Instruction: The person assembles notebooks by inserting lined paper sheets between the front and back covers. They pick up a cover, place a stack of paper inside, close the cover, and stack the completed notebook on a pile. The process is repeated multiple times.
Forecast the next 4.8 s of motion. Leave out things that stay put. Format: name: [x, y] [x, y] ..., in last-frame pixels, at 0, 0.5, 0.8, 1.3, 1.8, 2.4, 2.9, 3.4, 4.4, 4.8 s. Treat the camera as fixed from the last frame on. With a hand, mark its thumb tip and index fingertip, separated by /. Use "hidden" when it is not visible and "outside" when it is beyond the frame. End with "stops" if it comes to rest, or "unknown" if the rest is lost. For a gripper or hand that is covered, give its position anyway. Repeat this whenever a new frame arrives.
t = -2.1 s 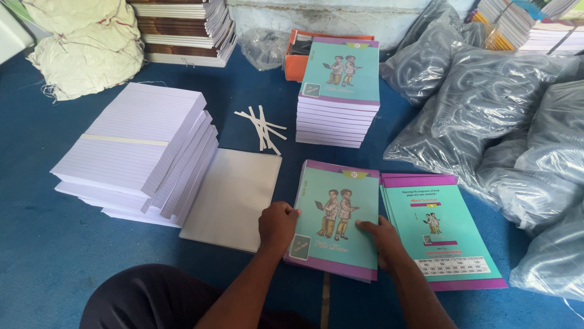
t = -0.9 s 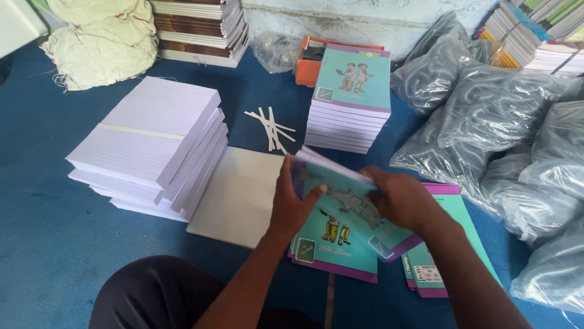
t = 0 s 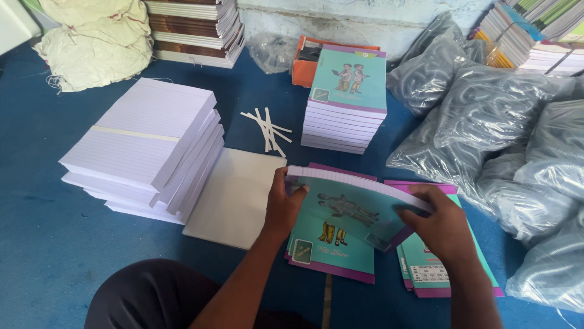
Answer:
teal and purple notebook: [351, 207] [352, 205] [352, 204] [351, 204] [352, 203] [350, 206] [350, 206] [332, 200] [348, 198] [349, 203]
left hand: [306, 187]/[295, 171] [301, 189]/[302, 174] [300, 187]/[301, 175] [298, 191]/[297, 173] [305, 188]/[296, 172] [305, 190]/[299, 177] [303, 189]/[299, 177] [302, 190]/[299, 180] [290, 179]/[272, 175] [323, 194]/[319, 182]
right hand: [403, 213]/[412, 189] [410, 217]/[408, 204] [406, 215]/[403, 208] [407, 214]/[408, 197] [404, 213]/[402, 207] [401, 215]/[399, 207] [411, 187]/[411, 180] [328, 206]/[340, 178] [357, 191]/[352, 176] [369, 198]/[367, 188]

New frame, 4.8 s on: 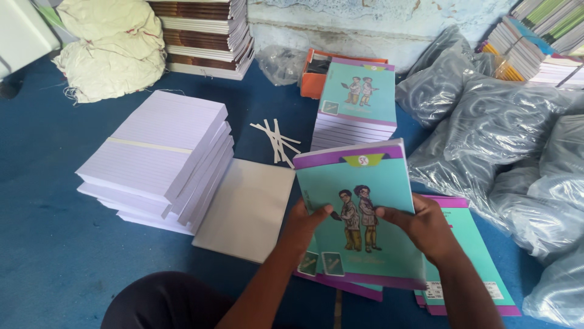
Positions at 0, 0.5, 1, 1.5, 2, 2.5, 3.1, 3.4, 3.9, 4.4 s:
teal and purple notebook: [360, 216] [373, 193] [361, 202] [358, 202] [360, 205] [358, 208] [356, 204] [357, 202] [355, 181] [365, 115]
left hand: [333, 206]/[329, 194] [343, 190]/[334, 180] [336, 199]/[326, 189] [330, 201]/[319, 191] [330, 204]/[320, 194] [326, 207]/[317, 194] [322, 204]/[312, 196] [322, 202]/[313, 194] [323, 169]/[318, 165] [338, 100]/[333, 100]
right hand: [379, 211]/[378, 201] [388, 204]/[388, 201] [377, 212]/[383, 207] [379, 214]/[387, 201] [378, 218]/[388, 206] [378, 217]/[389, 202] [387, 223]/[386, 213] [388, 224]/[387, 213] [394, 192]/[388, 187] [408, 119]/[405, 119]

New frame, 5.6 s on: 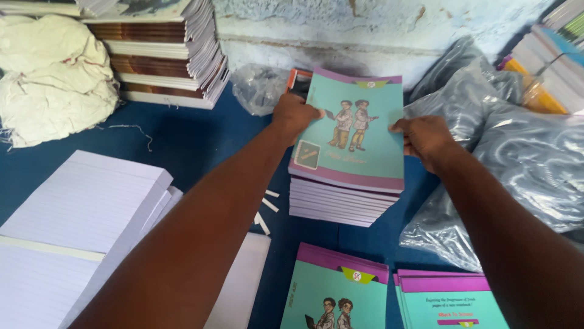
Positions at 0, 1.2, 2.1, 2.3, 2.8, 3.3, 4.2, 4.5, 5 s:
left hand: [322, 115]/[317, 113] [323, 119]/[318, 112] [324, 120]/[318, 113] [324, 121]/[320, 114] [320, 121]/[324, 113] [327, 173]/[333, 163] [322, 180]/[324, 156] [289, 248]/[298, 213] outside
right hand: [393, 126]/[392, 132] [393, 131]/[389, 135] [391, 136]/[400, 141] [387, 135]/[395, 126] [389, 137]/[391, 129] [390, 137]/[391, 130] [416, 163]/[415, 161] [422, 218]/[418, 213] outside

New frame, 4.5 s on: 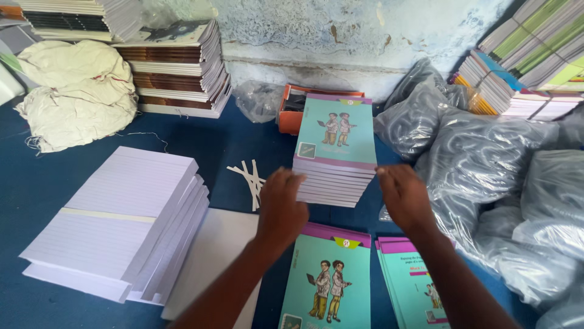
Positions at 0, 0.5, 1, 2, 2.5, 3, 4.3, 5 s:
thin white paper strip: [109, 215] [109, 215] [109, 215] [109, 215] [106, 211] [112, 220] [276, 279] [276, 277]
left hand: [296, 203]/[302, 178] [287, 301]/[289, 278] [289, 309]/[278, 289] [186, 243]/[177, 225] [157, 238]/[137, 218] [154, 243]/[144, 230] [243, 256]/[245, 257] [246, 254]/[249, 257]
right hand: [383, 173]/[381, 173] [370, 274]/[370, 270] [356, 304]/[362, 295] [345, 314]/[348, 299] [344, 315]/[348, 299] [344, 314]/[348, 298] [319, 305]/[320, 293] [302, 309]/[301, 305]

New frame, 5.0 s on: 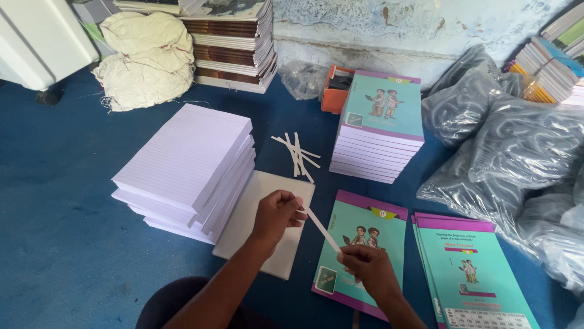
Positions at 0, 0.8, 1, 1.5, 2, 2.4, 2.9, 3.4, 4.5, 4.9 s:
thin white paper strip: [320, 226] [305, 165] [302, 161] [290, 140] stops
left hand: [298, 199]/[299, 203] [285, 185]/[283, 181] [286, 186]/[283, 182] [288, 185]/[286, 182] [291, 188]/[291, 185] [296, 197]/[295, 195] [297, 208]/[296, 208] [280, 193]/[274, 190] [220, 175]/[203, 163] [219, 174]/[201, 166]
right hand: [342, 257]/[339, 255] [316, 190]/[315, 189] [311, 180]/[310, 178] [297, 161]/[302, 154] [301, 173]/[307, 166] [318, 208]/[322, 199] [336, 246]/[344, 233] [351, 254]/[357, 239] stops

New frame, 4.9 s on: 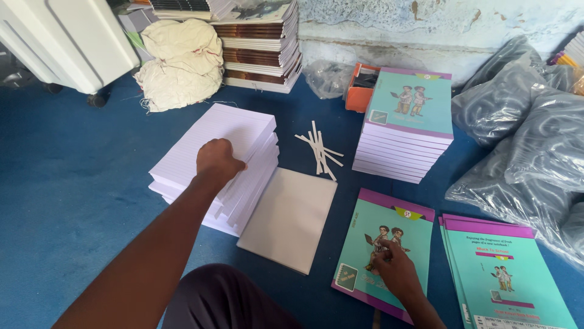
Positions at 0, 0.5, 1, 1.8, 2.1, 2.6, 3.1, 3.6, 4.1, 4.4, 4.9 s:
bundle of lined paper sheets: [213, 150] [213, 150] [211, 148] [207, 145] [205, 143] [205, 143] [207, 143] [231, 131] [292, 144] [347, 179] [384, 236]
left hand: [245, 169]/[229, 161] [244, 166]/[229, 159] [236, 161]/[226, 155] [237, 162]/[225, 154] [235, 162]/[224, 158] [242, 164]/[225, 158] [213, 140]/[212, 144] [199, 125]/[191, 123] [256, 126]/[266, 137] [310, 170]/[319, 177] [354, 233]/[345, 219]
right hand: [375, 258]/[381, 243] [376, 258]/[382, 242] [376, 258]/[381, 243] [261, 132]/[264, 142] [251, 122]/[255, 137] [236, 139]/[240, 148] [241, 144]/[246, 139] [258, 130]/[261, 122] [335, 148]/[335, 138] [391, 188]/[386, 173] [425, 246]/[427, 232]

